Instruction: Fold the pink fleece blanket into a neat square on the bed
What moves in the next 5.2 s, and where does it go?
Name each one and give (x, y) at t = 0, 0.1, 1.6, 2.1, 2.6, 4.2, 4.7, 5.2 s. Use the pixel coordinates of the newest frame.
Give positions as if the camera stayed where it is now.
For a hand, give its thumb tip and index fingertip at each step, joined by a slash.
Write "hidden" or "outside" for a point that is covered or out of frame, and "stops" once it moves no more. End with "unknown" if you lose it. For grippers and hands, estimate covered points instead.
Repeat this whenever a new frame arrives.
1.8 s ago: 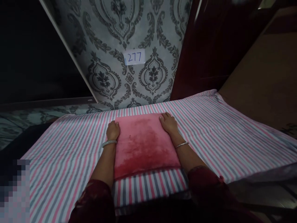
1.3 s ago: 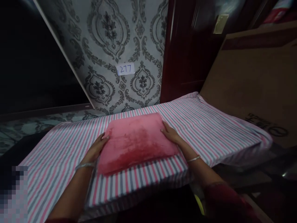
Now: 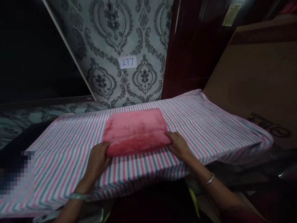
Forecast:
pink fleece blanket: (136, 131) (136, 125) (137, 143) (137, 144) (138, 141) (138, 139) (140, 142) (137, 140)
left hand: (107, 153)/(110, 142) (100, 140)/(101, 129) (113, 115)/(112, 120) (109, 120)/(112, 121) (111, 120)/(112, 120) unknown
right hand: (171, 143)/(163, 132) (173, 129)/(167, 120) (157, 109)/(158, 111) (159, 110)/(160, 111) (159, 112)/(160, 111) (157, 109)/(160, 108) unknown

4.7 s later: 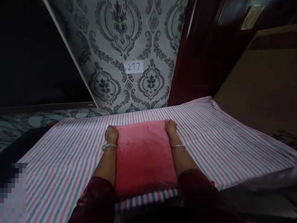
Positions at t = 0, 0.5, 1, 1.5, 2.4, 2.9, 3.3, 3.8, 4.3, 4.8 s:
left hand: (114, 127)/(114, 127) (114, 124)/(109, 121) (143, 137)/(142, 128) (125, 128)/(122, 125) (145, 155)/(145, 142) (121, 147)/(118, 138) (124, 136)/(119, 126) (134, 130)/(130, 125) (122, 125)/(120, 123) (143, 165)/(142, 150)

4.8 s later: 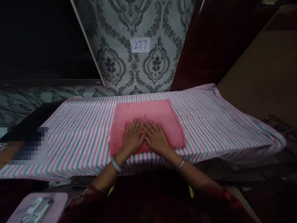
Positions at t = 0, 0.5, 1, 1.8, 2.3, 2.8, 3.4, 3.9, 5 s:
pink fleece blanket: (146, 126) (146, 126) (145, 129) (145, 87) (147, 124) stops
left hand: (144, 135)/(143, 124) (119, 121)/(115, 118) (122, 108)/(119, 109) (108, 91)/(102, 81) (111, 132)/(114, 129) (115, 128)/(114, 130) (114, 129)/(112, 129) (143, 100)/(142, 96) (127, 106)/(125, 104)
right hand: (145, 138)/(142, 127) (171, 120)/(172, 119) (164, 109)/(165, 112) (181, 93)/(181, 89) (184, 129)/(179, 124) (177, 132)/(179, 132) (180, 133)/(182, 132) (149, 101)/(148, 98) (163, 103)/(162, 105)

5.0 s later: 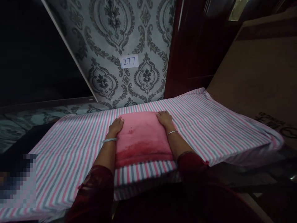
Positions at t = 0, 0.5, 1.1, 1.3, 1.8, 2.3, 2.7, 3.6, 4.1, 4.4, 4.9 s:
pink fleece blanket: (142, 138) (142, 138) (142, 138) (143, 138) (144, 139) (143, 139) (144, 139) (143, 135) (136, 121) (140, 133) (140, 135)
left hand: (122, 120)/(120, 118) (146, 142)/(144, 132) (126, 149)/(122, 139) (113, 153)/(109, 145) (111, 156)/(110, 158) (113, 164)/(113, 151) (110, 163)/(113, 152) (103, 147)/(105, 139) unknown
right hand: (158, 113)/(158, 114) (147, 143)/(146, 133) (168, 144)/(168, 134) (180, 146)/(180, 137) (180, 147)/(180, 144) (177, 157)/(175, 144) (178, 156)/(175, 144) (186, 138)/(180, 129) (177, 85)/(172, 83) (161, 103)/(160, 103) (142, 112)/(143, 111)

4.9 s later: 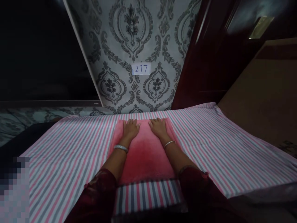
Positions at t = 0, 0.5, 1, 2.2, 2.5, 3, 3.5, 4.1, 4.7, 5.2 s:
pink fleece blanket: (146, 149) (146, 149) (146, 149) (146, 149) (146, 149) (146, 149) (146, 149) (146, 149) (146, 149) (147, 122)
left hand: (139, 123)/(137, 119) (134, 123)/(130, 121) (130, 122)/(127, 118) (145, 151)/(146, 136) (137, 131)/(139, 124) (130, 119)/(128, 115) (146, 143)/(148, 133) (122, 128)/(117, 124) (123, 121)/(122, 121) unknown
right hand: (149, 121)/(149, 120) (154, 121)/(154, 121) (156, 120)/(154, 115) (137, 147)/(131, 140) (134, 158)/(127, 147) (133, 156)/(127, 146) (157, 124)/(156, 119) (165, 122)/(169, 117) (163, 120)/(162, 121) (184, 118)/(186, 101)

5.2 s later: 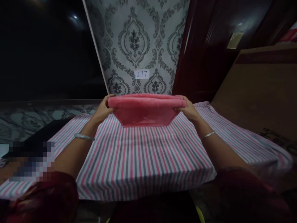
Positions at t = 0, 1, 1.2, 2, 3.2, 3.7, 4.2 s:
pink fleece blanket: (146, 109) (149, 106) (147, 109) (146, 133) (146, 133) (142, 134) (147, 131)
right hand: (174, 108)/(175, 96) (183, 97)/(183, 90) (182, 113)/(180, 106) (163, 130)/(161, 122) (161, 134)/(164, 126) (169, 132)/(171, 131) (176, 123)/(175, 118)

